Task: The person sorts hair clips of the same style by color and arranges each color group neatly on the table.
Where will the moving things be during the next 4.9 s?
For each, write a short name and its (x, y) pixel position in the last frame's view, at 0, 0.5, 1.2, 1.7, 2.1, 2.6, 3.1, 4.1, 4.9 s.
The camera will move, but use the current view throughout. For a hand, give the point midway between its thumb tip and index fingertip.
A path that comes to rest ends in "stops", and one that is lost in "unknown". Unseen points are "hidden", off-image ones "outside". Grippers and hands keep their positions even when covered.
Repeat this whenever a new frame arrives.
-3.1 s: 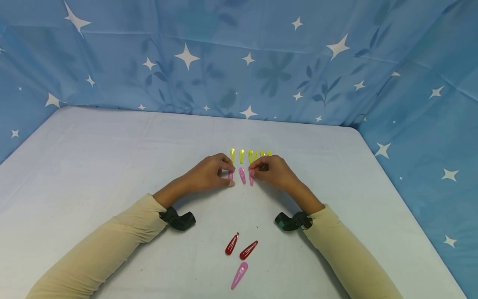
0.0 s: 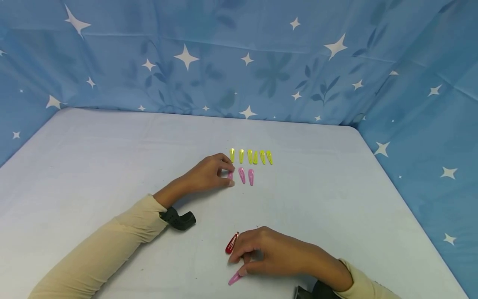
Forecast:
pink hair clip: (238, 276) (238, 274) (236, 270) (238, 251) (240, 236) (246, 228) (252, 211) (260, 185) (259, 177)
right hand: (238, 272) (237, 277) (237, 274) (236, 258) (239, 236) (246, 224) (253, 208) (263, 180) (263, 172)

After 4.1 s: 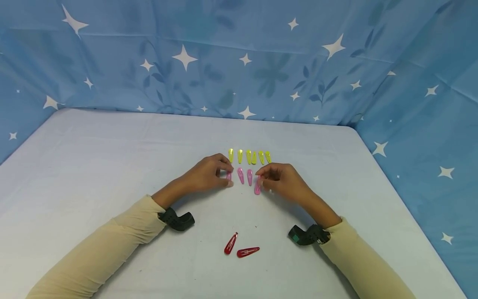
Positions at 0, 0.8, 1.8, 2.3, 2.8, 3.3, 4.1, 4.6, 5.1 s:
red hair clip: (231, 243) (231, 243) (231, 243) (231, 243) (231, 243) (231, 243) (231, 242) (229, 241) (230, 231)
red hair clip: (248, 252) (248, 252) (248, 252) (248, 252) (248, 252) (248, 252) (246, 252) (247, 251) (244, 243)
left hand: (236, 178) (236, 178) (238, 178) (243, 178) (246, 204) (240, 236) (239, 241) (235, 243) (237, 230)
right hand: (262, 180) (262, 173) (263, 171) (265, 170) (265, 182) (250, 218) (244, 253) (247, 255) (243, 243)

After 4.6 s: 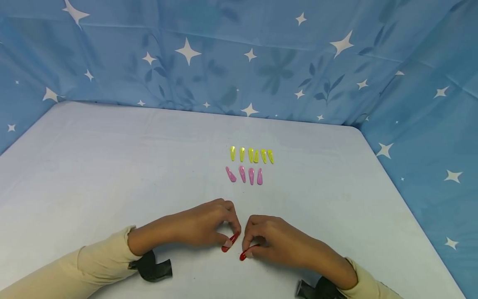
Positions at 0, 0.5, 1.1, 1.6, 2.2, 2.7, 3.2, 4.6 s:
red hair clip: (231, 242) (232, 232) (228, 215) (230, 209) (232, 205) (233, 199) stops
red hair clip: (248, 252) (245, 243) (247, 229) (251, 218) (249, 207) (247, 203) (247, 200) (245, 199)
left hand: (237, 243) (238, 230) (234, 216) (236, 207) (238, 201) (238, 196) (236, 193) (239, 203)
right hand: (249, 256) (245, 243) (248, 233) (251, 216) (252, 204) (249, 200) (248, 196) (247, 193)

